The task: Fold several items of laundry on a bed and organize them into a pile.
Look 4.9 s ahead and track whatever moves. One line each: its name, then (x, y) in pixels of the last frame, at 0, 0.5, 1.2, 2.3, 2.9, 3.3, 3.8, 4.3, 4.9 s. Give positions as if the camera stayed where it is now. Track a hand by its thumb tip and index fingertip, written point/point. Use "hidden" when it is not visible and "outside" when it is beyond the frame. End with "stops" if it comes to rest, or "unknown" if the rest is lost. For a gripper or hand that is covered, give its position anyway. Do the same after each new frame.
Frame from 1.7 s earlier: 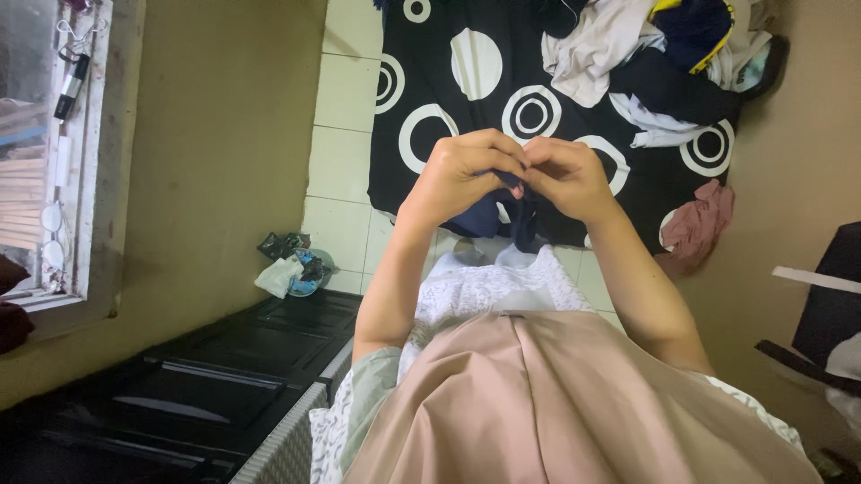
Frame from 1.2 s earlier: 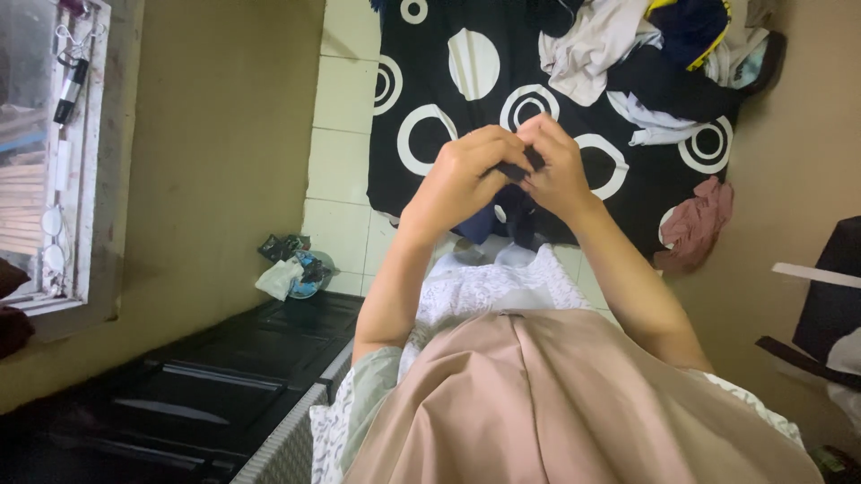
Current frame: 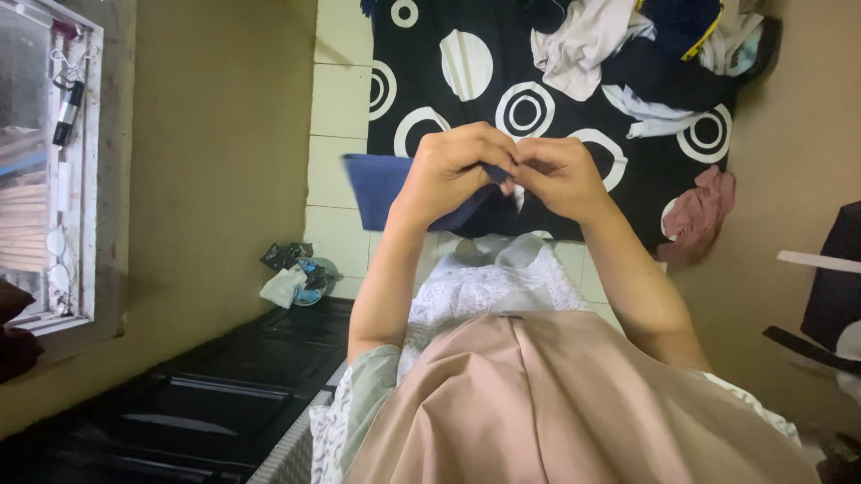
navy blue cloth: (430, 195) (470, 226) (469, 166) (506, 133) (519, 27) (502, 121) (492, 144) (491, 130) (496, 147)
left hand: (497, 172)/(507, 165) (482, 174)/(492, 162) (289, 132)/(292, 139) (382, 89)/(382, 85) (375, 116)/(384, 101) (416, 211)/(420, 199) (416, 196)/(417, 196) (418, 108)/(406, 103) (445, 179)/(459, 161)
right hand: (513, 170)/(507, 160) (497, 170)/(492, 152) (660, 131)/(659, 111) (670, 51)/(666, 45) (688, 33)/(677, 33) (613, 181)/(607, 180) (589, 182)/(588, 186) (572, 97)/(575, 91) (559, 179)/(547, 158)

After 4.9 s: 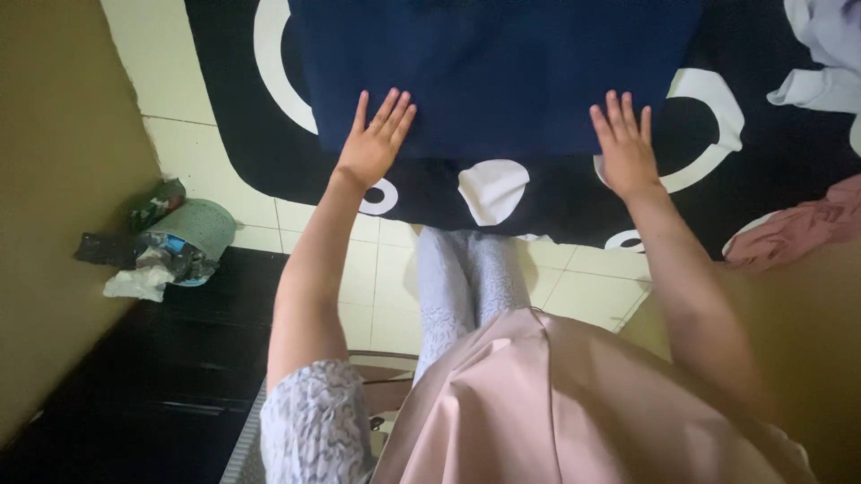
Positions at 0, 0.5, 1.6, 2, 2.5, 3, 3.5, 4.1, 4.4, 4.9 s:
navy blue cloth: (495, 67) (493, 163) (502, 94) (581, 8) (500, 110) (507, 90) (519, 55) (504, 130) (512, 117) (597, 153)
left hand: (384, 139)/(412, 102) (352, 213)/(368, 196) (507, 75)/(476, 71) outside (477, 195)/(464, 186) (491, 48)/(478, 26) (508, 82)/(498, 74) (472, 158)/(459, 150) (481, 114)/(451, 112) (541, 151)/(508, 153)
right hand: (603, 150)/(594, 104) (625, 208)/(615, 194) (556, 93)/(540, 85) (591, 9)/outside (507, 179)/(526, 166) (541, 66)/(553, 46) (526, 88)/(537, 65) (520, 166)/(530, 151) (533, 125)/(551, 121) (562, 166)/(560, 152)

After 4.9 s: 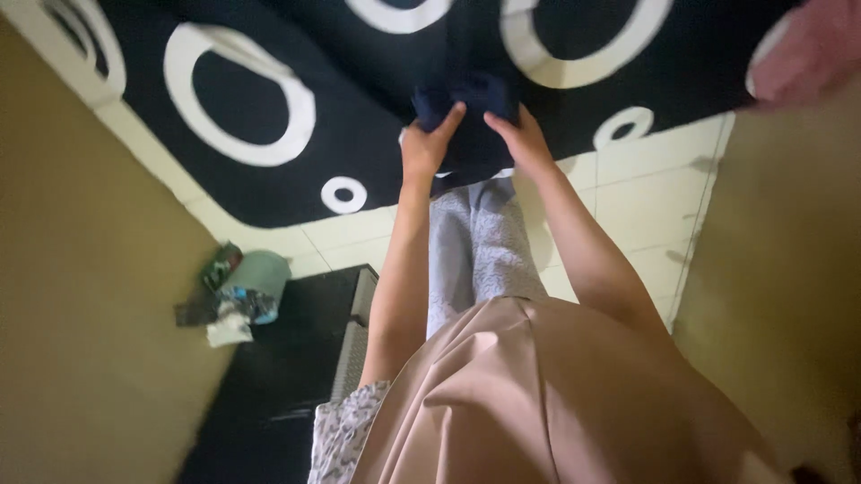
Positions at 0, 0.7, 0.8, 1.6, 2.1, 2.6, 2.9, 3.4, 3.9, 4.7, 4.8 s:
navy blue cloth: (465, 102) outside (736, 28) stops
pink hijab: (810, 54) (814, 61) (805, 64) (699, 180) outside hidden hidden hidden hidden hidden hidden
left hand: (462, 110)/(442, 124) outside outside (587, 233)/(605, 195) (623, 449)/(618, 204) unknown
right hand: (490, 115)/(493, 98) (722, 60)/(794, 42) (756, 60)/(776, 53) (684, 174)/(668, 140) (783, 425)/(792, 302) unknown

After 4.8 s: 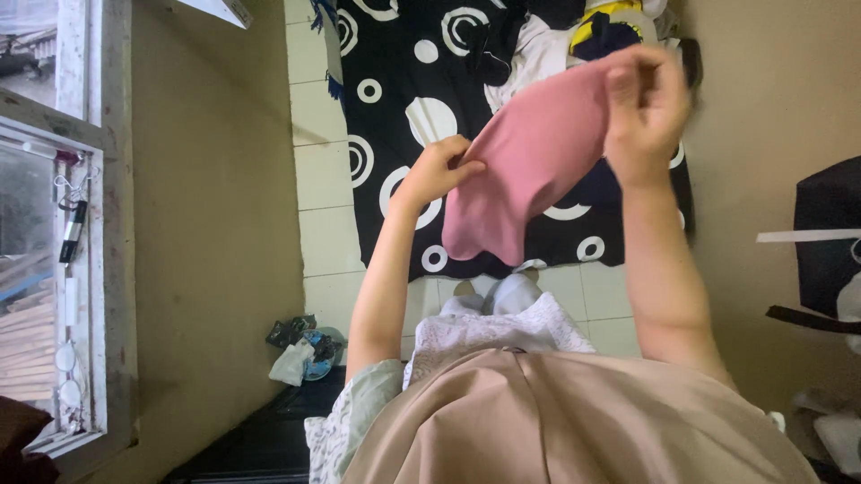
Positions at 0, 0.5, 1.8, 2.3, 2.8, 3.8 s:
pink hijab: (527, 151) (554, 115) (472, 179) (477, 220) (451, 180) (466, 109)
left hand: (483, 171)/(474, 161) (441, 159)/(436, 150) (452, 161)/(460, 149) (477, 172)/(471, 150) (401, 136)/(394, 129) (359, 104)/(345, 92)
right hand: (615, 73)/(617, 65) (679, 55)/(690, 44) (532, 175)/(517, 156) (471, 169)/(482, 147) (491, 240)/(488, 224) (560, 63)/(552, 57)

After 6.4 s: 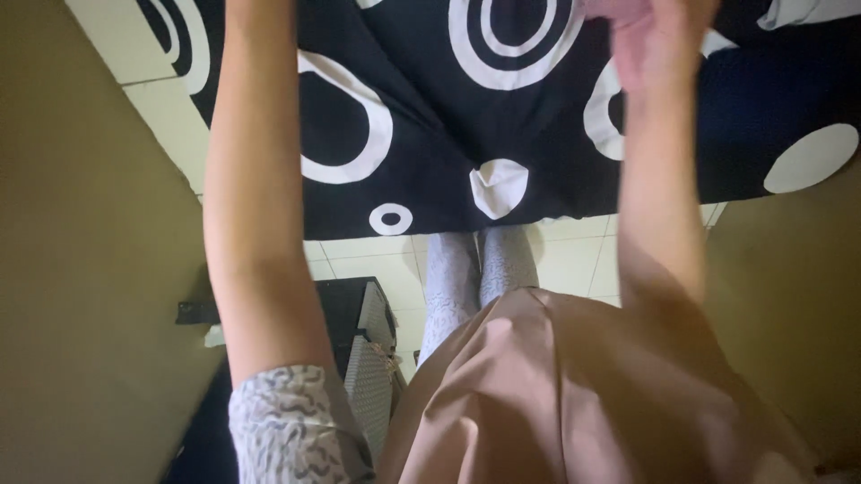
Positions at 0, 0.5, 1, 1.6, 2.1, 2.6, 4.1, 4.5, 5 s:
pink hijab: (626, 27) (466, 115) (472, 111) (497, 116) (447, 107) (447, 95) (750, 119) (843, 116) (837, 111)
right hand: outside (533, 154)/(543, 141) (542, 139)/(564, 129) (552, 153)/(571, 138) (443, 191)/(445, 136) (415, 167)/(444, 104) (809, 129)/(826, 107) (833, 84)/outside outside

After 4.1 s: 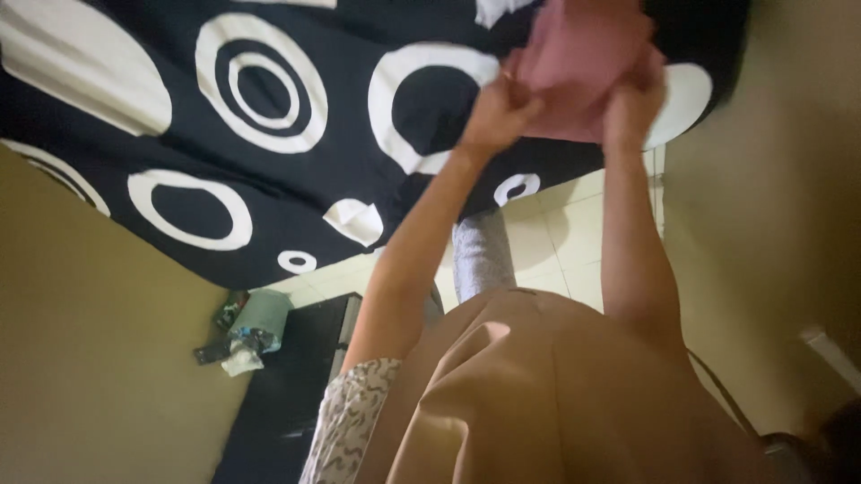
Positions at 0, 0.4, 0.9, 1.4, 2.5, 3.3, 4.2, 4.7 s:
pink hijab: (585, 67) (658, 42) (650, 40) stops
black garment: hidden hidden hidden (411, 102) (354, 37) hidden hidden hidden
beige trousers: hidden (276, 8) (276, 8) (276, 8) outside (371, 108) outside outside
left hand: (536, 100)/(512, 53) (539, 74)/(526, 49) (391, 79)/(394, 69) (370, 85)/(371, 52) outside (254, 241)/(302, 172) outside outside
right hand: (620, 70)/(638, 38) (594, 28)/outside outside (414, 170)/(409, 142) (380, 128)/(354, 109) (380, 154)/(380, 124) outside outside

